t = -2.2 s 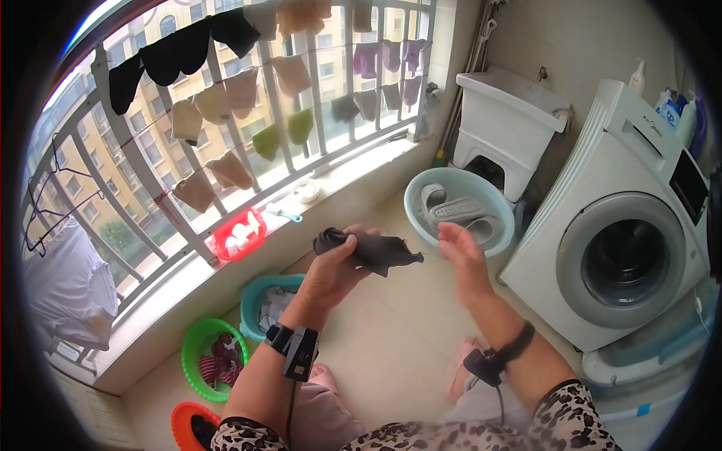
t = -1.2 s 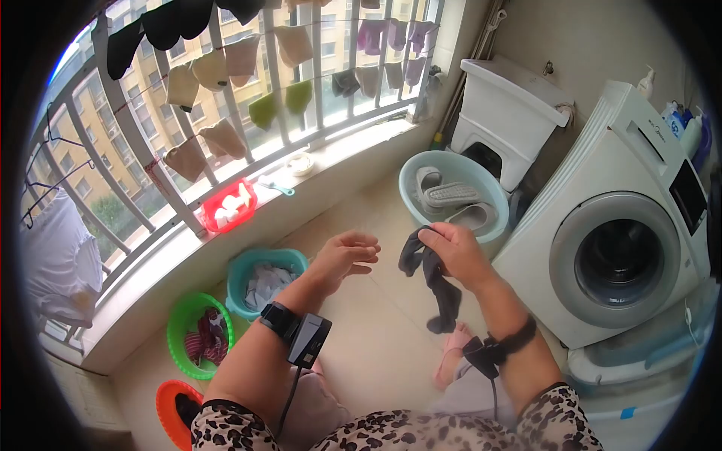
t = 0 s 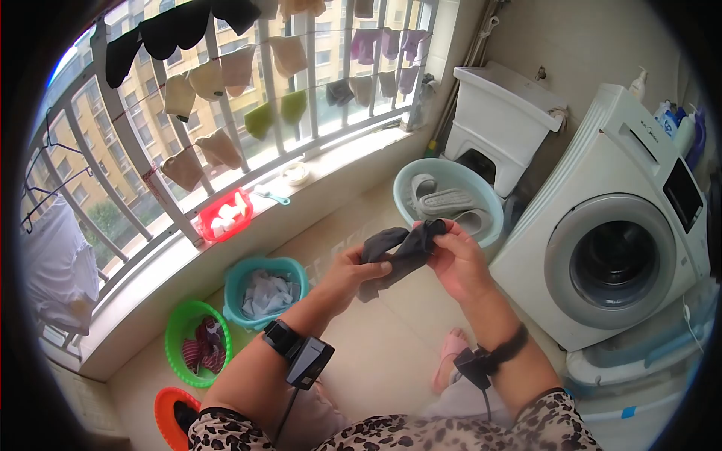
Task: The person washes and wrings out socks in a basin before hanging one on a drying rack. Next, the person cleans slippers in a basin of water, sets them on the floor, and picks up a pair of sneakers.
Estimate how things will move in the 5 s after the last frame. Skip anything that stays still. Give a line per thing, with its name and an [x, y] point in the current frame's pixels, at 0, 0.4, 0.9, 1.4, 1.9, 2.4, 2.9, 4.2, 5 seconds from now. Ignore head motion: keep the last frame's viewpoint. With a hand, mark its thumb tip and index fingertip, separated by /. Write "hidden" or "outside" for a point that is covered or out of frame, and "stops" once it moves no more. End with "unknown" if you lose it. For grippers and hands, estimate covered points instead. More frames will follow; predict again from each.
pair of dark grey socks: [400, 251] [408, 269] [372, 256] [405, 256] [395, 266] [386, 276] [402, 252] [381, 248] [398, 252]
left hand: [388, 267]/[390, 255] [408, 274]/[415, 268] [340, 233]/[342, 235] [410, 283]/[400, 250] [379, 251]/[380, 249] [398, 263]/[396, 254] [413, 265]/[410, 258] [373, 247]/[369, 235] [382, 250]/[385, 240]
right hand: [439, 234]/[432, 221] [445, 226]/[426, 224] [419, 247]/[399, 250] [434, 232]/[420, 233] [425, 234]/[422, 256] [416, 240]/[414, 241] [422, 244]/[419, 235] [396, 250]/[393, 237] [418, 239]/[400, 222]

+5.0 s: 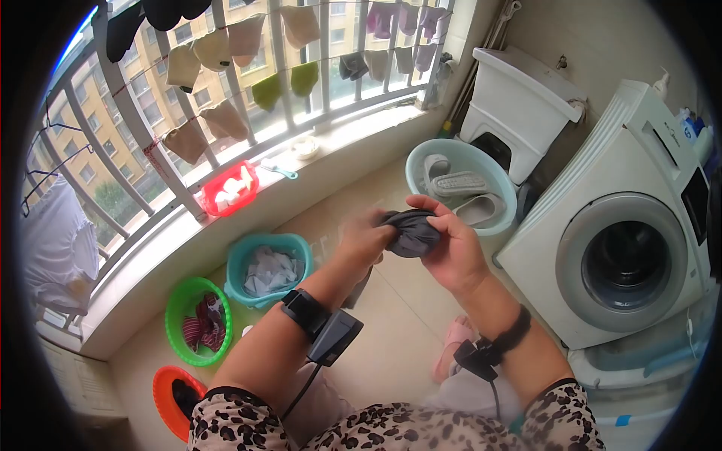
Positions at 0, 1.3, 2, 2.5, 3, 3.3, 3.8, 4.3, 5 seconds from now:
pair of dark grey socks: [411, 233] [405, 231] [405, 230] [402, 232] [426, 230] [549, 214] [411, 292] [435, 225] [396, 234]
left hand: [392, 230]/[397, 219] [390, 232]/[413, 221] [385, 228]/[401, 222] [387, 227]/[403, 220] [358, 235]/[360, 242] [331, 225]/[338, 224] [393, 212]/[407, 216] [357, 263]/[363, 257] [392, 238]/[403, 231]
right hand: [433, 221]/[415, 201] [433, 220]/[426, 232] [458, 205]/[447, 225] [447, 216]/[437, 217] [526, 189]/[512, 188] [588, 183]/[574, 176] [434, 213]/[421, 226] [521, 183]/[517, 192] [402, 252]/[405, 243]

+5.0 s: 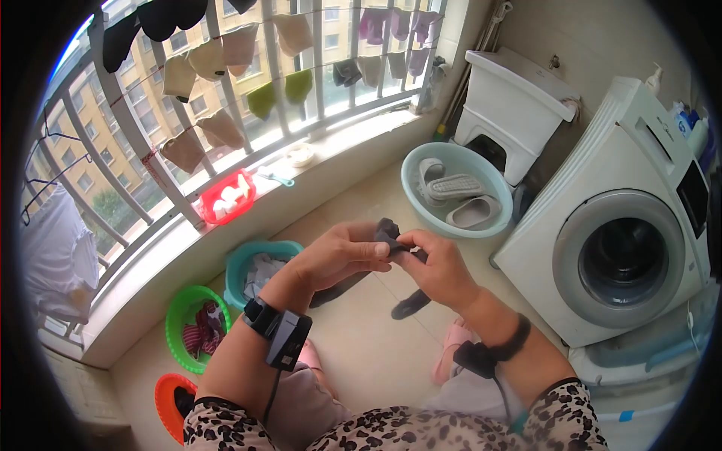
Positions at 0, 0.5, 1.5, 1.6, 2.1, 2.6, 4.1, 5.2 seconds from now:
pair of dark grey socks: [390, 239] [394, 243] [401, 250] [420, 248] [425, 248] [403, 233] [403, 236] [418, 231]
left hand: [386, 243]/[397, 235] [392, 253]/[394, 239] [389, 227]/[384, 215] [420, 242]/[413, 226] [422, 248]/[418, 228] [392, 227]/[382, 209] [387, 223]/[388, 217] [383, 209]/[423, 215]
right hand: [396, 257]/[400, 247] [401, 253]/[393, 251] [412, 233]/[414, 229] [418, 230]/[417, 224] [419, 232]/[422, 220] [414, 229]/[418, 216] [410, 231]/[416, 237] [436, 211]/[426, 225]

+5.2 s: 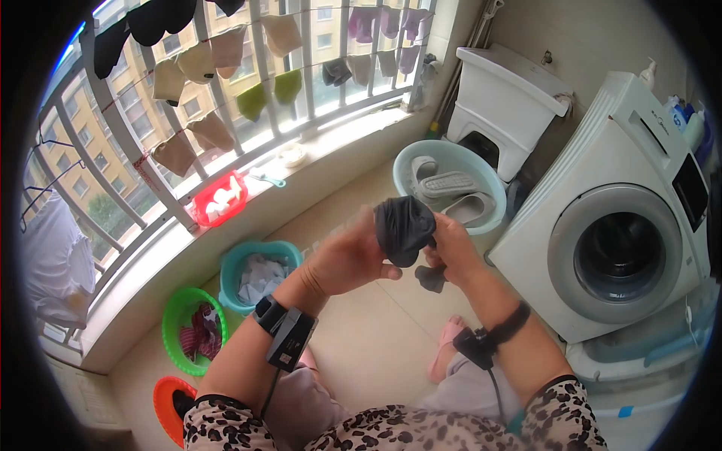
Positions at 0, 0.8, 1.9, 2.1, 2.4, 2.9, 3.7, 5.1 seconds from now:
pair of dark grey socks: [405, 230] [413, 219] [389, 254] [389, 256] [389, 257] [415, 259] [385, 265] [407, 263]
left hand: [368, 209]/[409, 213] [306, 217]/[308, 223] [375, 229]/[380, 226] [369, 228]/[374, 224] [375, 227]/[379, 225] [415, 255]/[406, 236] [389, 231]/[386, 231] [390, 236]/[395, 240]
right hand: [424, 209]/[414, 224] [499, 177]/[489, 187] [413, 257]/[407, 246] [426, 250]/[413, 239] [434, 238]/[418, 230] [446, 201]/[411, 205] [436, 216]/[404, 226] [442, 216]/[433, 212]

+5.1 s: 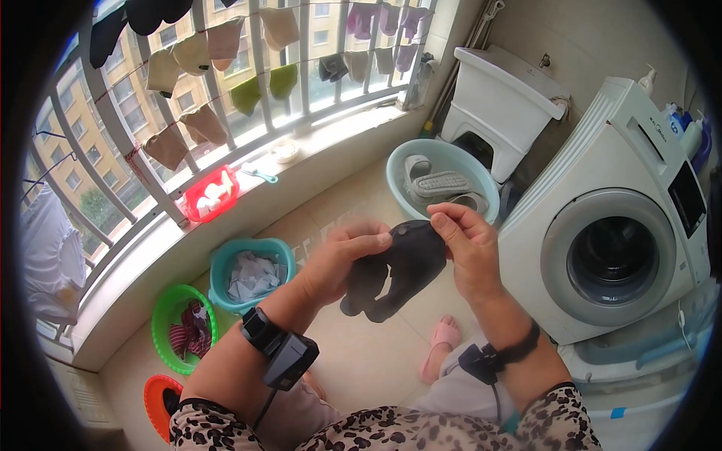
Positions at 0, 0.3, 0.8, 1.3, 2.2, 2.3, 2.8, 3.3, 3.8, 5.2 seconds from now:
pair of dark grey socks: [403, 264] [396, 268] [417, 263] [401, 276] [474, 228] [476, 224] [458, 206] [469, 226] [418, 269] [443, 255]
left hand: [386, 235]/[391, 240] [384, 228]/[388, 234] [358, 228]/[371, 213] [387, 238]/[394, 214] [357, 255]/[357, 261] [354, 254]/[355, 262] [320, 221]/[321, 212] [332, 222]/[337, 216] [367, 224]/[379, 231] [332, 251]/[330, 240]
right hand: [440, 216]/[431, 211] [438, 216]/[422, 216] [435, 226]/[428, 225] [423, 234]/[413, 233] [525, 194]/[515, 184] [533, 190]/[523, 183] [540, 186]/[529, 182] [527, 188]/[520, 183] [441, 229]/[434, 225] [455, 208]/[453, 204]

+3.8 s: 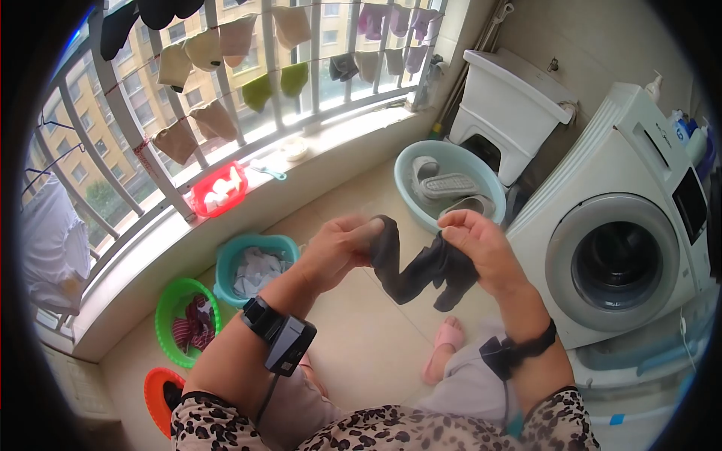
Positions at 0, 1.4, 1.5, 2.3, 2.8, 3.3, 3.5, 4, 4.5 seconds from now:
pair of dark grey socks: [425, 267] [451, 254] [465, 262] [425, 269] [436, 224] [417, 237] [416, 241] [441, 229] [508, 141]
left hand: [377, 222]/[388, 228] [340, 248]/[338, 237] [344, 249]/[342, 239] [327, 269]/[333, 262] [321, 246]/[325, 249] [335, 272]/[340, 273] [325, 303]/[328, 304] [371, 351]/[370, 356] [386, 86]/[388, 96]
right hand: [450, 228]/[442, 224] [463, 208]/[461, 204] [474, 205]/[473, 202] [465, 226]/[462, 223] [462, 215]/[463, 215] [445, 230]/[446, 228] [438, 235]/[438, 234] [465, 222]/[464, 224] [529, 144]/[527, 146]

